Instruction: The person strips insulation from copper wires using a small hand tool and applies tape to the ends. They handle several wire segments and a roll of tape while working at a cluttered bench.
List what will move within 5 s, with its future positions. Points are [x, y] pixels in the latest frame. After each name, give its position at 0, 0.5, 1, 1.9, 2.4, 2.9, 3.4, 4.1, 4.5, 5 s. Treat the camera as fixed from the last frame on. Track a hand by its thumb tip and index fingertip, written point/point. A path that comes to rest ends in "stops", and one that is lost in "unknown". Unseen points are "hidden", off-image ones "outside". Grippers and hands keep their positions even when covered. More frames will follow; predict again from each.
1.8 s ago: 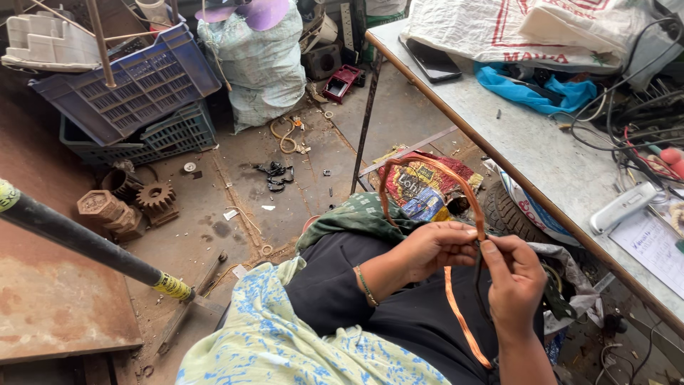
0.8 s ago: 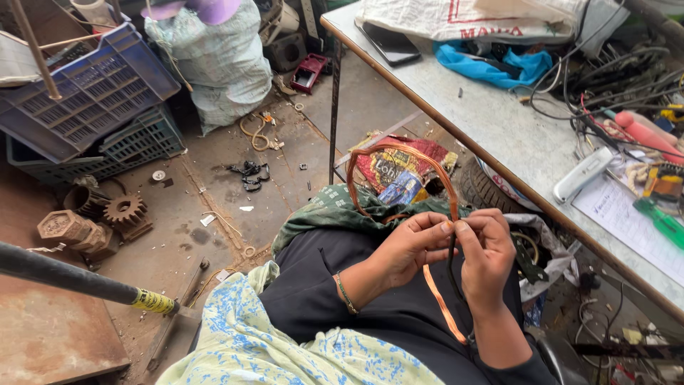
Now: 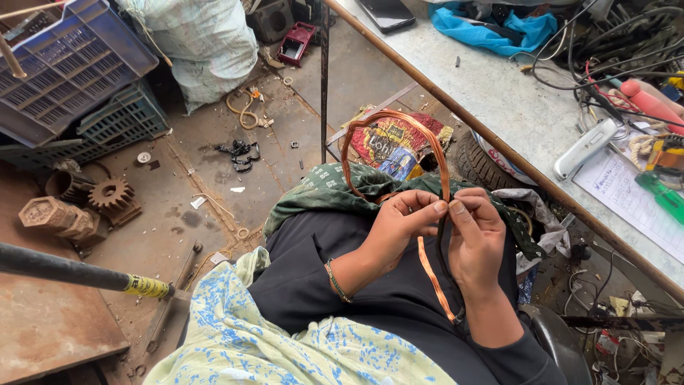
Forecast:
copper wire coil with black tape: [439, 153] [438, 156] [450, 160] [478, 119] [489, 111] [379, 137] [389, 150] [404, 162] [482, 162] [462, 172]
left hand: [438, 205]/[441, 206] [431, 204]/[439, 208] [438, 205]/[442, 208] [461, 227]/[471, 225] [451, 224]/[464, 232] [386, 179]/[406, 181] [393, 171]/[427, 174] [421, 201]/[442, 198] [446, 242]/[461, 226] [455, 249]/[460, 240]
right hand: [457, 206]/[456, 205] [461, 205]/[455, 204] [463, 206]/[452, 202] [495, 170]/[493, 147] [480, 196]/[488, 173] [419, 246]/[415, 234] [469, 233]/[466, 220] [451, 234]/[454, 218] [478, 248]/[464, 256] [478, 251]/[452, 265]

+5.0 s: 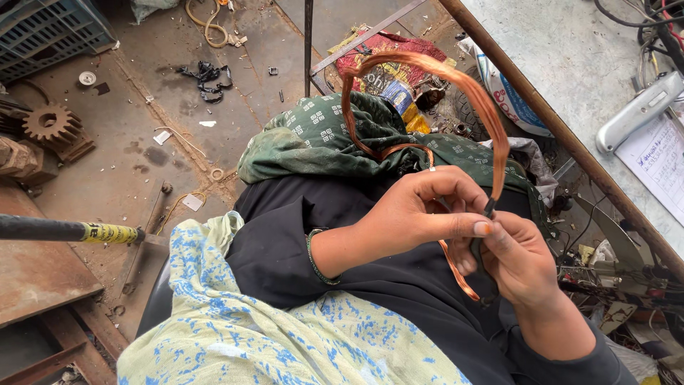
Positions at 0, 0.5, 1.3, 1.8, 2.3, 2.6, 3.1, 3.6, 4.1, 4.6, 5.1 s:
copper wire coil with black tape: [495, 126] [392, 125] [380, 129] [375, 124] [380, 123] [421, 122] [416, 152] [381, 113] [344, 124] [478, 110] [403, 121]
left hand: [478, 227]/[483, 214] [448, 204]/[460, 202] [454, 240]/[458, 229] [452, 240]/[457, 229] [470, 220]/[455, 195] [470, 220]/[470, 201] [469, 277]/[490, 261] [453, 232]/[452, 225] [440, 246]/[432, 244] [475, 244]/[489, 216] [466, 223]/[489, 207]
right hand: [500, 224]/[466, 236] [469, 241]/[454, 218] [464, 252]/[457, 241] [462, 228]/[448, 225] [468, 215]/[456, 212] [467, 212]/[449, 216] [464, 232]/[441, 240] [468, 236]/[455, 224] [469, 229]/[445, 234] [496, 234]/[498, 216] [478, 238]/[472, 208]

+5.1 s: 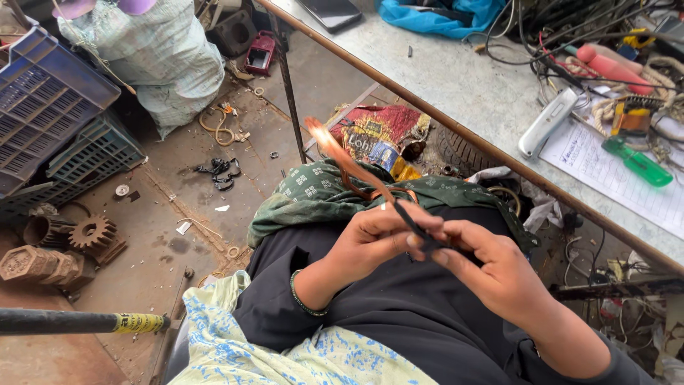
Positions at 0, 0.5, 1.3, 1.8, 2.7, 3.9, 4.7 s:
copper wire coil with black tape: [353, 168] [369, 158] [332, 213] [368, 181] [264, 244] [433, 134] [314, 170]
left hand: [416, 240]/[433, 224] [417, 245]/[415, 229] [429, 284]/[452, 254] [443, 259]/[444, 247] [377, 303]/[382, 313] [438, 239]/[427, 215] [406, 267]/[384, 260]
right hand: [438, 254]/[431, 231] [427, 251]/[416, 255] [448, 285]/[447, 299] [456, 262]/[451, 260] [409, 282]/[421, 273] [440, 239]/[433, 255] [411, 284]/[417, 262]

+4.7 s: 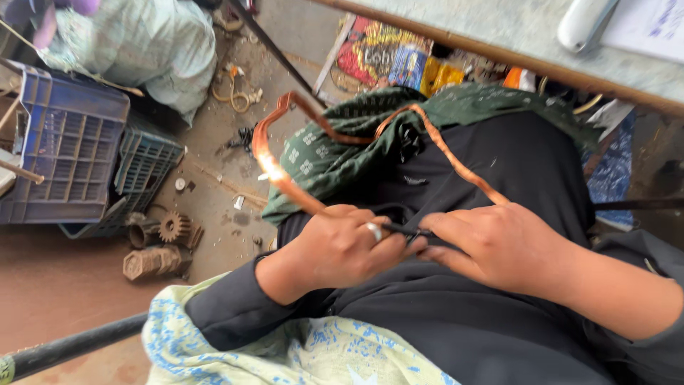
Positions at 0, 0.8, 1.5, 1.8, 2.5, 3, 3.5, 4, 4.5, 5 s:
copper wire coil with black tape: [276, 174] [298, 203] [284, 244] [285, 244] [392, 157] [396, 205] [310, 242] [306, 236] [334, 225] [346, 208]
left hand: [415, 246]/[385, 247] [386, 281]/[401, 248] [415, 290]/[429, 299] [413, 288]/[431, 296] [407, 294]/[424, 296] [413, 273]/[426, 289] [433, 273]/[431, 299] [429, 268]/[426, 293] [448, 277]/[455, 224] [438, 276]/[435, 224]
right hand: [430, 257]/[431, 229] [457, 258]/[460, 243] [444, 283]/[445, 271] [442, 281]/[443, 270] [425, 225]/[420, 218] [452, 238]/[447, 225] [488, 268]/[489, 246] [512, 265]/[502, 241] [479, 234]/[470, 217] [483, 228]/[468, 205]

